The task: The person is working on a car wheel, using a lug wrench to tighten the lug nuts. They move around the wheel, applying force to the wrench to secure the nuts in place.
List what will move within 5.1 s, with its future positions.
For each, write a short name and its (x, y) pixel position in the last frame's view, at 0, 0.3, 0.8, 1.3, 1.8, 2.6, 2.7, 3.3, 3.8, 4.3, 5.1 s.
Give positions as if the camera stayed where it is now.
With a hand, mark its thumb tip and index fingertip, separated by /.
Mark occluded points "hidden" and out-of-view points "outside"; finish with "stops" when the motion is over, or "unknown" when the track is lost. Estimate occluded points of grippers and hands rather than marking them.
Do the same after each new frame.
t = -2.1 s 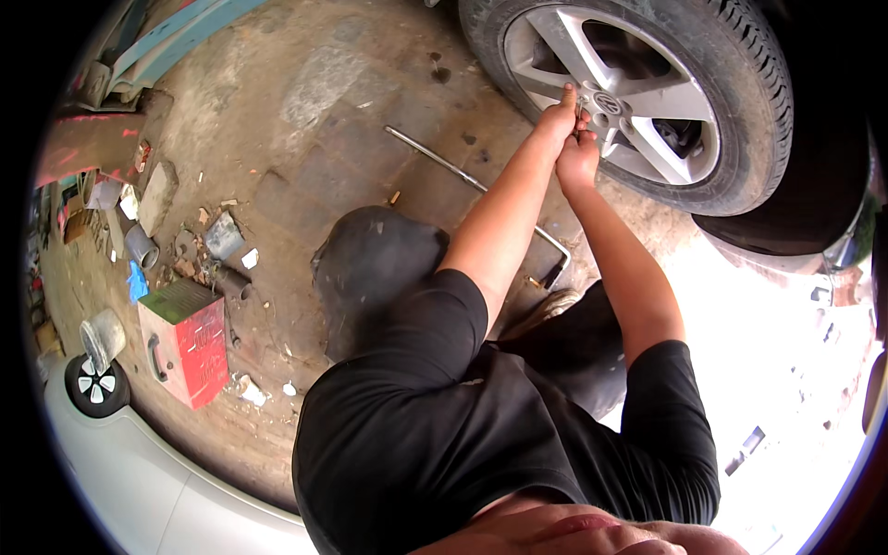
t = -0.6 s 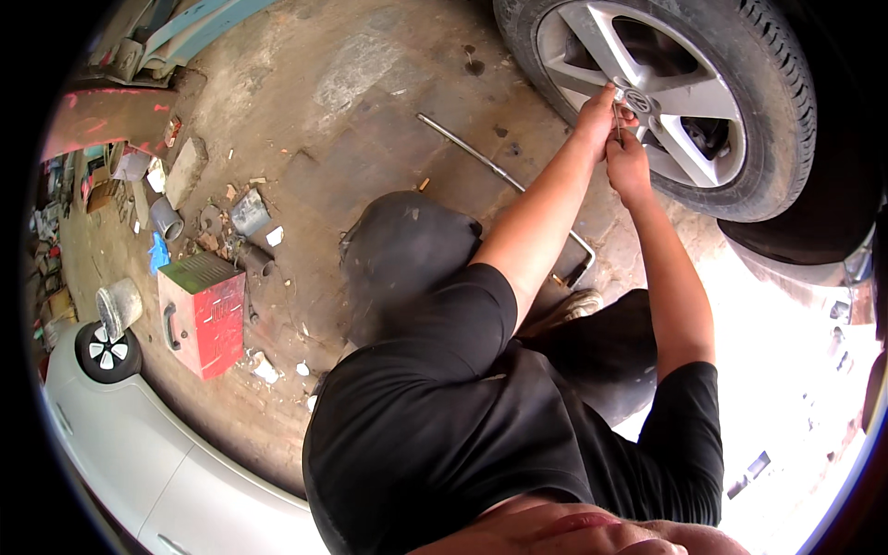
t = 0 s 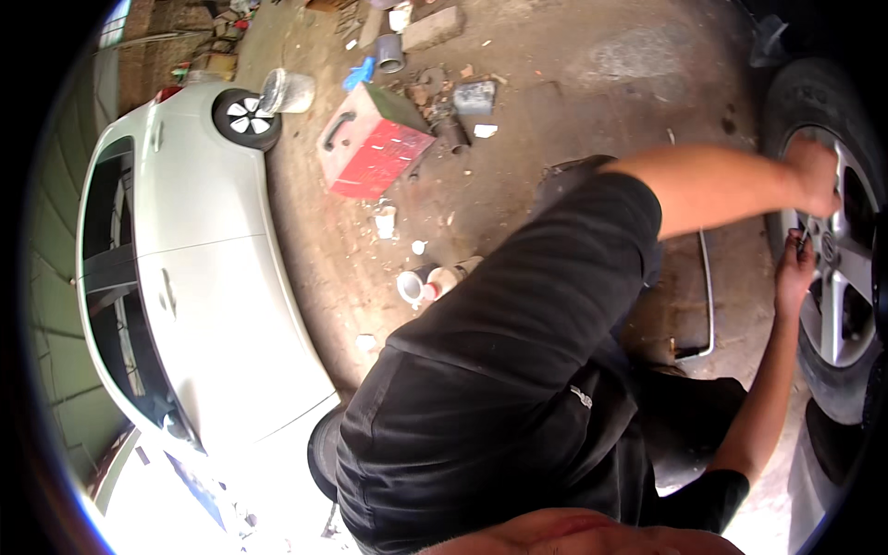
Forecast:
screwdriver with black and yellow handle: (802, 243) (777, 251) (768, 256) (783, 250) (796, 272) (795, 286) (796, 288) (798, 272) stops
silver lug nut: (671, 110) (582, 73) (502, 115) (510, 120) (518, 125) stops
left hand: (830, 204)/(818, 171) (587, 81)/(576, 66) (513, 123)/(505, 116) (764, 174)/(758, 166) (807, 267)/(804, 271) (813, 260)/(814, 267) (815, 260)/(818, 266) (813, 235)/(810, 259) (817, 242)/(805, 272) stops
right hand: (791, 235)/(790, 230) (769, 255)/(770, 248) (761, 262)/(764, 256) (778, 245)/(768, 251) (792, 263)/(788, 262) (801, 269)/(800, 263) (802, 270)/(802, 264) (795, 263)/(792, 263) (795, 266)/(788, 268) (794, 272)/(790, 274) (790, 274)/(791, 274)

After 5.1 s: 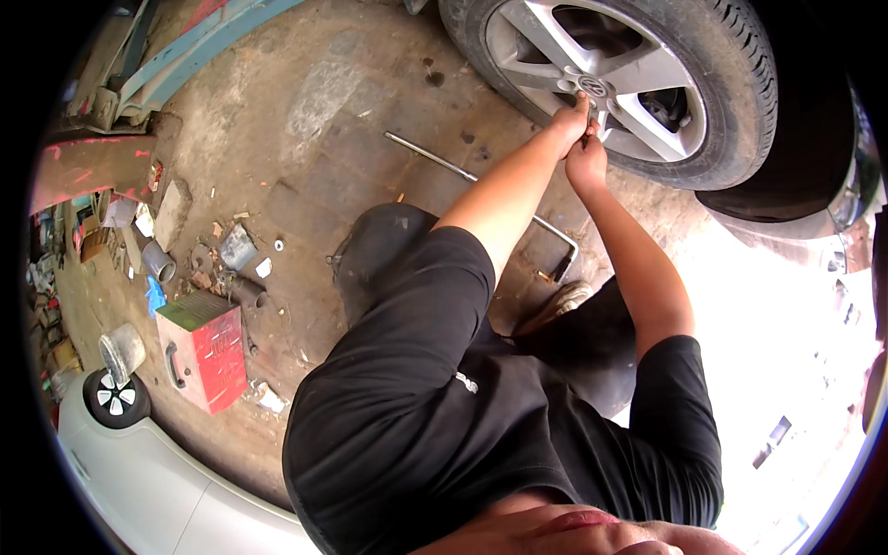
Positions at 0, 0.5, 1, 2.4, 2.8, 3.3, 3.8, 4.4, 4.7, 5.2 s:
screwdriver with black and yellow handle: (587, 132) (583, 126) (518, 138) (514, 156) (583, 116) (595, 148) (597, 151) (603, 151) (609, 119) (603, 133)
silver lug nut: hidden (588, 106) (506, 46) (277, 240) (278, 249) (280, 260) stops
left hand: (584, 92)/(594, 125) (582, 96)/(590, 122) (513, 56)/(493, 59) (284, 231)/(270, 240) (512, 65)/(501, 64) (604, 117)/(606, 124) (614, 116)/(616, 127) (615, 111)/(621, 121) (604, 86)/(615, 116) (608, 87)/(609, 121)
right hand: (578, 137)/(580, 134) (571, 137)/(566, 136) (512, 155)/(509, 160) (515, 172)/(518, 171) (570, 122)/(567, 123) (594, 131)/(584, 138) (602, 123)/(596, 134) (608, 118)/(606, 129) (600, 121)/(589, 126) (599, 126)/(592, 130)

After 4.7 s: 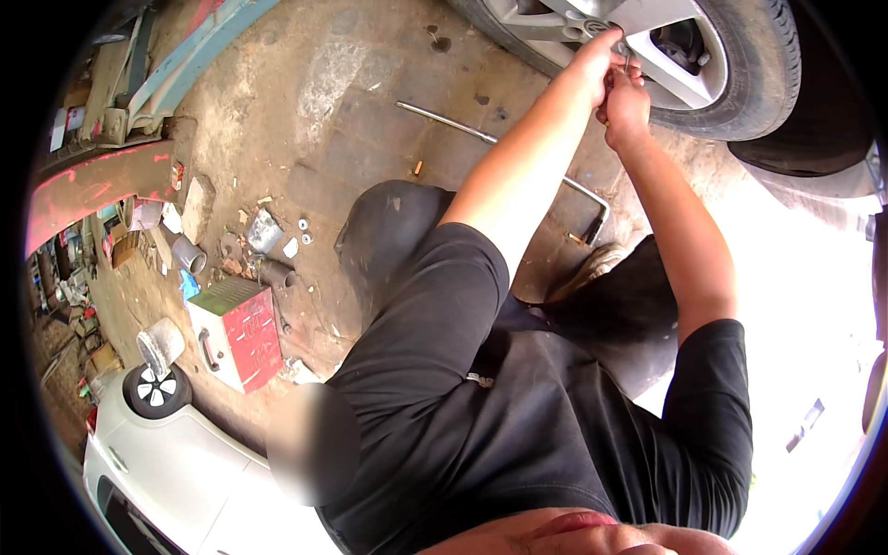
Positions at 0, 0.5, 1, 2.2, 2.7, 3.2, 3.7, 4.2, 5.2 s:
screwdriver with black and yellow handle: (626, 68) (623, 84) (622, 86) (547, 89) (546, 107) (564, 77) (595, 69) (610, 52) (607, 46)
silver lug nut: hidden hidden hidden (569, 28) (291, 234) (302, 222) (307, 240) (314, 263) (314, 263)
left hand: (616, 33)/(632, 65) (620, 34)/(628, 71) (620, 34)/(626, 72) (590, 47)/(572, 28) (307, 231)/(296, 230) (321, 213)/(301, 222) (569, 42)/(553, 44) (609, 19)/(616, 40) (600, 2)/(616, 35)
right hand: (617, 70)/(606, 77) (617, 77)/(611, 82) (617, 74)/(615, 79) (542, 92)/(534, 105) (539, 117)/(541, 124) (553, 85)/(552, 87) (602, 58)/(587, 58) (611, 43)/(602, 46) (598, 43)/(589, 48)

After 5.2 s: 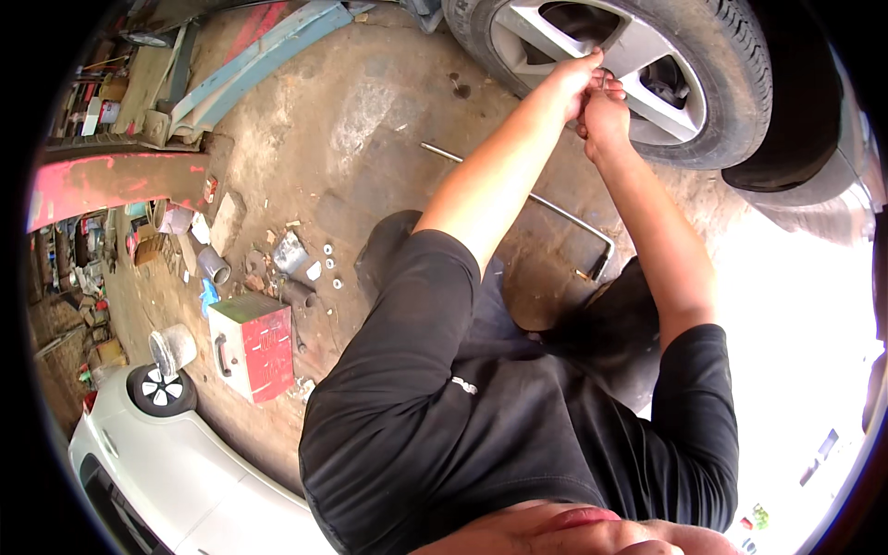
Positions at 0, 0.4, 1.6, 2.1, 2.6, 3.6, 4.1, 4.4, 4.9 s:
screwdriver with black and yellow handle: (602, 89) (606, 85) (625, 116) (612, 110) (606, 106) (615, 106) (609, 112) (609, 100) (608, 117)
left hand: (595, 48)/(611, 78) (598, 48)/(607, 73) (618, 81)/(624, 88) (610, 74)/(612, 85) (610, 75)/(618, 84) (616, 78)/(620, 86) (617, 83)/(621, 89) (617, 87)/(623, 93) (609, 80)/(617, 86)
right hand: (594, 87)/(586, 92) (595, 89)/(589, 89) (620, 90)/(617, 98) (604, 78)/(605, 84) (600, 88)/(599, 91) (606, 84)/(607, 87) (602, 93)/(597, 96) (598, 115)/(609, 96) (596, 90)/(599, 93)

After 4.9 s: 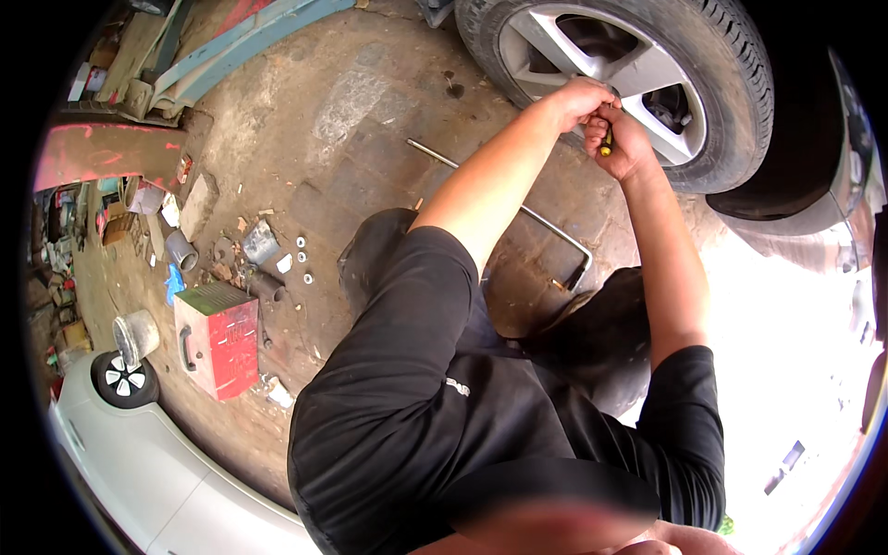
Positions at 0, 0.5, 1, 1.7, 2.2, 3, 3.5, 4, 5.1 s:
screwdriver with black and yellow handle: (606, 135) (602, 107) (611, 112) (627, 147) (630, 129) (604, 140) (614, 128) (621, 121) (615, 159)
left hand: (611, 98)/(618, 105) (599, 68)/(613, 99) (604, 69)/(615, 103) (627, 113)/(631, 120) (633, 104)/(640, 112) (628, 109)/(629, 121) (622, 107)/(626, 116) (623, 107)/(629, 113) (616, 118)/(625, 125)
right hand: (598, 107)/(602, 110) (587, 108)/(593, 106) (590, 113)/(596, 102) (624, 130)/(620, 136) (628, 117)/(625, 119) (604, 123)/(600, 125) (594, 127)/(610, 122) (611, 121)/(616, 121) (614, 132)/(610, 144)

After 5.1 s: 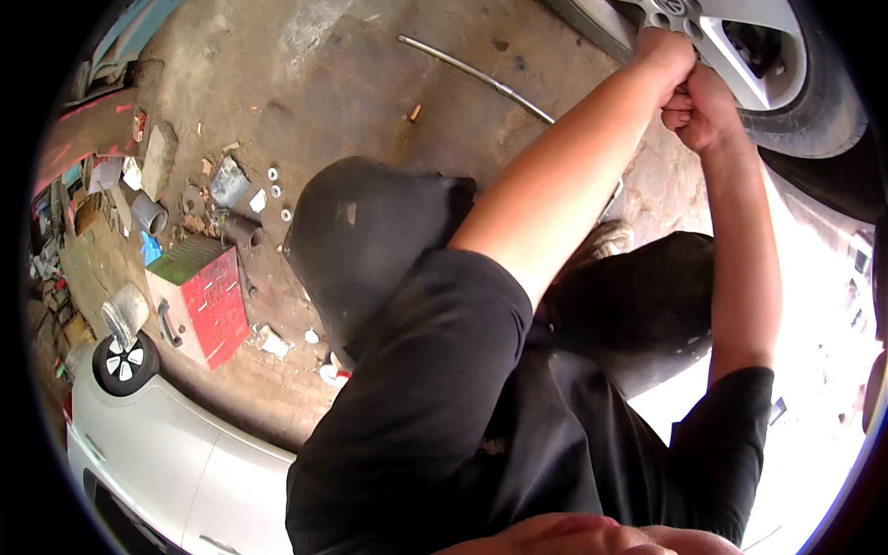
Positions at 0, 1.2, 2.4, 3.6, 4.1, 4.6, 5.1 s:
screwdriver with black and yellow handle: (684, 89) (664, 92) hidden (671, 34) (674, 47) (668, 45) (665, 49)
left hand: (688, 41)/(696, 52) (688, 33)/(698, 54) (686, 26)/(692, 46) outside/(690, 24) outside/(677, 28) (674, 20)/(684, 32) (674, 22)/(685, 34)
right hand: (685, 56)/(682, 70) (684, 46)/(671, 41) (681, 33)/(661, 36) (677, 27)/(668, 45) (661, 38)/(648, 58) (665, 37)/(647, 55) (664, 40)/(652, 64)

